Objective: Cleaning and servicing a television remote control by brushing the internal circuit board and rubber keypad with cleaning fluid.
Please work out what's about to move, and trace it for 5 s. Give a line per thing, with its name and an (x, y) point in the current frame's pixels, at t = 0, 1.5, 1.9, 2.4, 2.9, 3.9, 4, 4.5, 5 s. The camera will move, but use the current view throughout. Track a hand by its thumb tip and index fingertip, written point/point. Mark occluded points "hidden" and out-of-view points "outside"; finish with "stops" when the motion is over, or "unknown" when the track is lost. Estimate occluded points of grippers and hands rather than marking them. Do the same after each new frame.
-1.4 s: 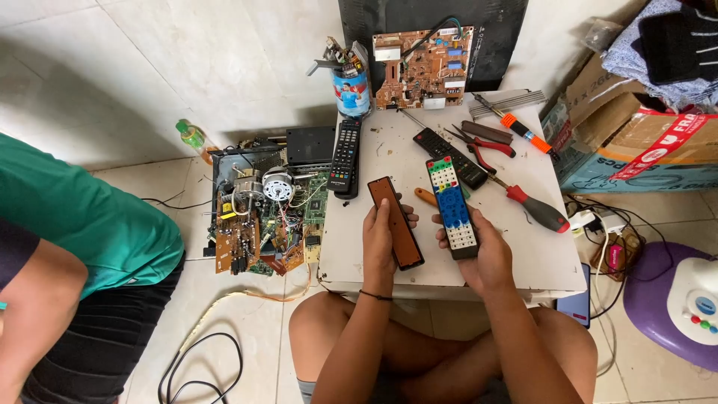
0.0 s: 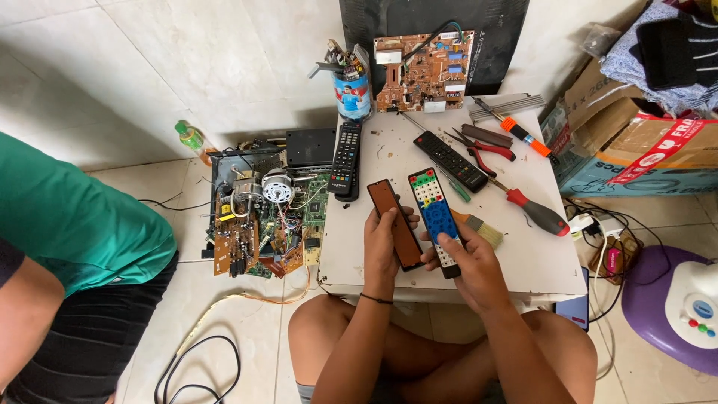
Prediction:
remote control with blue and multicoloured buttons: (436, 222) (394, 218) (394, 219) (391, 220) (401, 222) (393, 222) (393, 223) (391, 225) (398, 231)
left hand: (391, 210)/(396, 203) (376, 211)/(399, 201) (382, 205)/(405, 203) (380, 205)/(396, 201) (404, 216)/(410, 207) (405, 223)/(406, 213) (404, 224)/(406, 215) (407, 227)/(405, 225) (375, 199)/(382, 195)
right hand: (444, 234)/(434, 222) (397, 241)/(401, 217) (397, 245)/(398, 219) (407, 248)/(398, 225) (418, 243)/(415, 232) (413, 247)/(414, 233) (415, 246)/(413, 235) (415, 245)/(414, 240) (419, 245)/(417, 245)

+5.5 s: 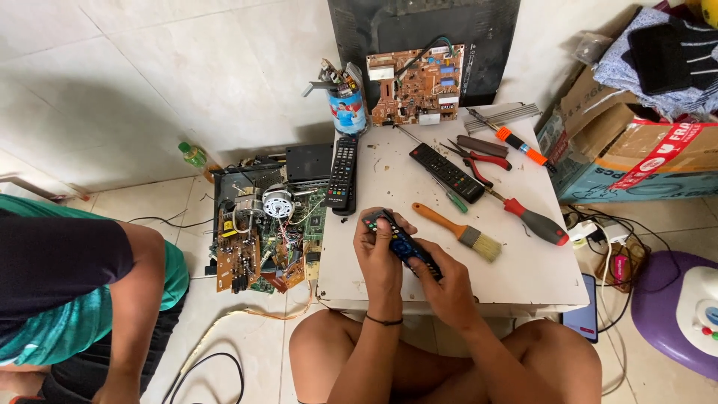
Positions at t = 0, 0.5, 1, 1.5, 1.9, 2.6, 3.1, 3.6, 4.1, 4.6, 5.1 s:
remote control with blue and multicoloured buttons: (402, 244) (404, 247) (390, 242) (400, 235) (413, 228) (402, 236) (409, 214) (395, 208) (405, 205) (403, 200) (403, 209)
paintbrush with orange handle: (459, 231) (459, 231) (459, 231) (459, 231) (459, 231) (459, 231) (459, 231) (447, 225) (416, 196) (420, 202) (418, 173)
left hand: (381, 216)/(389, 213) (376, 216)/(392, 215) (337, 209)/(359, 204) (357, 190)/(379, 204) (379, 177)/(391, 184) (367, 190)/(376, 194) (405, 201)/(419, 198) (368, 187)/(404, 196) (395, 185)/(400, 181) (385, 182)/(397, 187) (385, 186)/(418, 200)
right hand: (413, 256)/(410, 245) (416, 261)/(412, 246) (418, 262)/(404, 250) (421, 259)/(409, 244) (443, 236)/(417, 235) (418, 264)/(419, 239) (412, 270)/(415, 231) (451, 235)/(454, 225) (400, 204)/(417, 207) (413, 216)/(411, 220) (409, 183)/(399, 193)

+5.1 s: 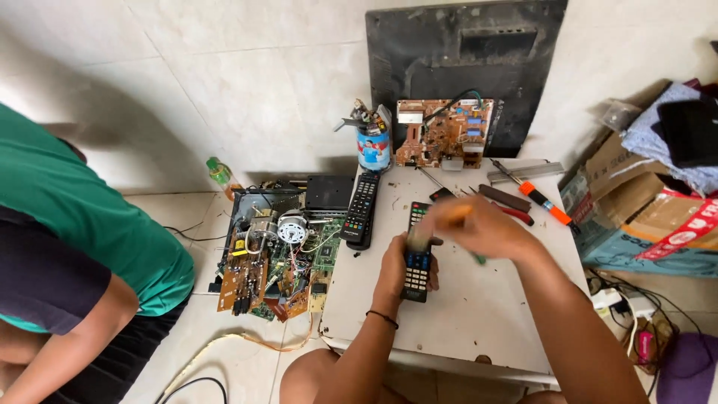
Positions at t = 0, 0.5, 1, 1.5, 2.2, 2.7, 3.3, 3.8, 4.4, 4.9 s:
remote control with blue and multicoloured buttons: (417, 254) (418, 253) (418, 250) (419, 232) (421, 211) (409, 208) (424, 184) (414, 180) (419, 183) (420, 183)
paintbrush with orange handle: (438, 222) (455, 204) (470, 202) (482, 187) (447, 221) (455, 205) (481, 188) (457, 211) (464, 203) (464, 205)
left hand: (403, 228)/(434, 246) (401, 231)/(434, 251) (402, 233)/(437, 244) (421, 228)/(419, 216) (429, 246)/(411, 201) (423, 230)/(403, 208) (412, 189)/(417, 173) (404, 188)/(408, 171) (406, 190)/(411, 173) (407, 190)/(416, 173)
right hand: (428, 231)/(417, 239) (438, 208)/(428, 200) (448, 207)/(443, 191) (473, 184)/(470, 174) (440, 223)/(431, 217) (438, 214)/(434, 207) (468, 189)/(462, 178) (439, 213)/(443, 227) (448, 200)/(440, 196) (445, 204)/(437, 202)

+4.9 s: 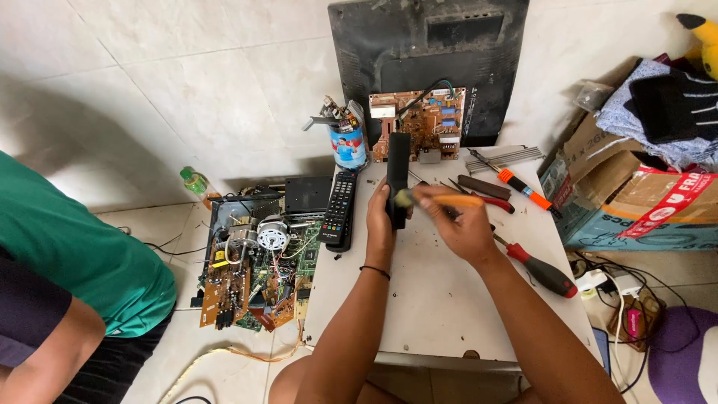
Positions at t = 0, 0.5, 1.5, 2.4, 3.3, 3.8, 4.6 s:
remote control with blue and multicoloured buttons: (398, 180) (392, 183) (396, 181) (390, 184) (392, 188) (391, 186) (374, 186)
paintbrush with orange handle: (438, 200) (426, 215) (452, 183) (448, 192) (436, 203) (436, 208) (457, 184)
left hand: (384, 187)/(393, 169) (378, 183)/(384, 166) (405, 190)/(393, 169) (380, 181)/(392, 179) (382, 185)/(391, 182) (381, 179)/(382, 180) (383, 205)/(366, 179)
right hand: (420, 200)/(412, 198) (421, 213)/(414, 221) (447, 177)/(439, 172) (430, 192)/(424, 185) (426, 205)/(421, 207) (423, 205)/(420, 214) (446, 176)/(441, 178)

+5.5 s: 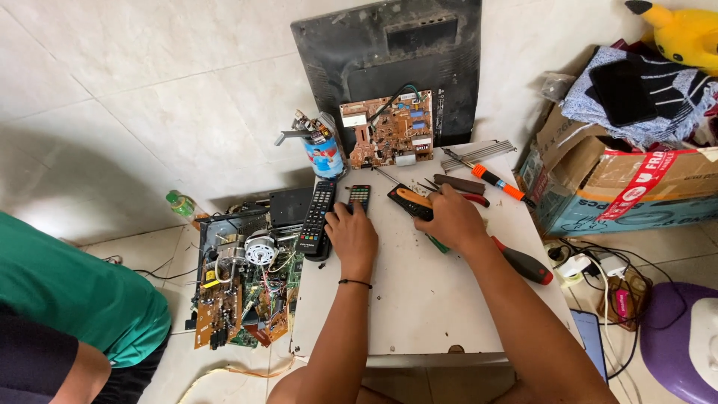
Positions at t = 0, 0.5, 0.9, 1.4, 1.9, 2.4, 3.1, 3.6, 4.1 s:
paintbrush with orange handle: (421, 201) (426, 197) (431, 196) (456, 180) (427, 196) (440, 180) (443, 191) (424, 206) (432, 197)
black remote with red power button: (414, 205) (386, 193) (382, 197) (377, 205) (385, 206) (375, 208) (367, 195) (367, 206) (367, 210)
left hand: (366, 223)/(356, 208) (387, 200)/(404, 196) (381, 196)/(390, 190) (371, 194)/(397, 202) (381, 199)/(400, 211) (377, 198)/(397, 208) (382, 196)/(395, 190) (379, 191)/(380, 193) (382, 193)/(382, 193)
right hand: (414, 223)/(432, 205) (399, 209)/(416, 188) (398, 212)/(410, 198) (463, 165)/(435, 173) (417, 196)/(413, 187) (435, 179)/(435, 157) (442, 183)/(429, 184) (421, 200)/(412, 208) (431, 185)/(420, 192)

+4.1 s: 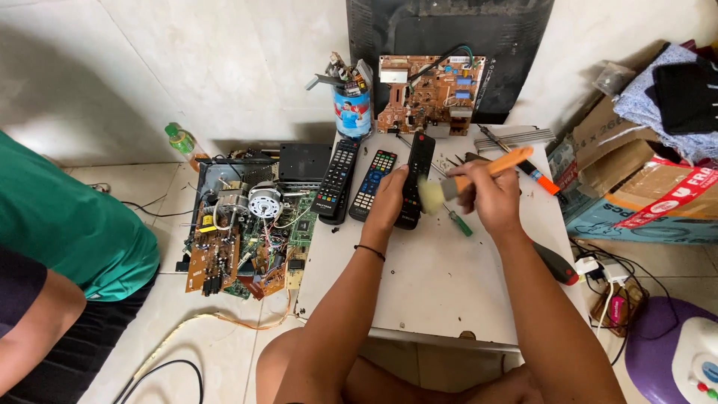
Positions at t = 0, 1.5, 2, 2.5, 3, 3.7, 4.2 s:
paintbrush with orange handle: (473, 177) (448, 235) stops
black remote with red power button: (415, 180) (401, 171) (396, 169) (403, 170) (405, 171) (403, 171) (399, 169)
small green-handled screwdriver: (457, 220) (439, 201) (439, 194) (435, 188) (436, 192) (425, 195) (415, 198)
left hand: (411, 164)/(405, 164) (403, 161)/(412, 163) (393, 162)/(400, 151) (397, 166)/(407, 151) (400, 170)/(410, 151) (405, 170)/(400, 151) (399, 171)/(389, 155)
right hand: (468, 164)/(454, 169) (427, 198)/(426, 199) (441, 201)/(440, 190) (429, 184)/(417, 167) (428, 189)/(415, 170) (427, 193)/(411, 176) (424, 199)/(405, 183)

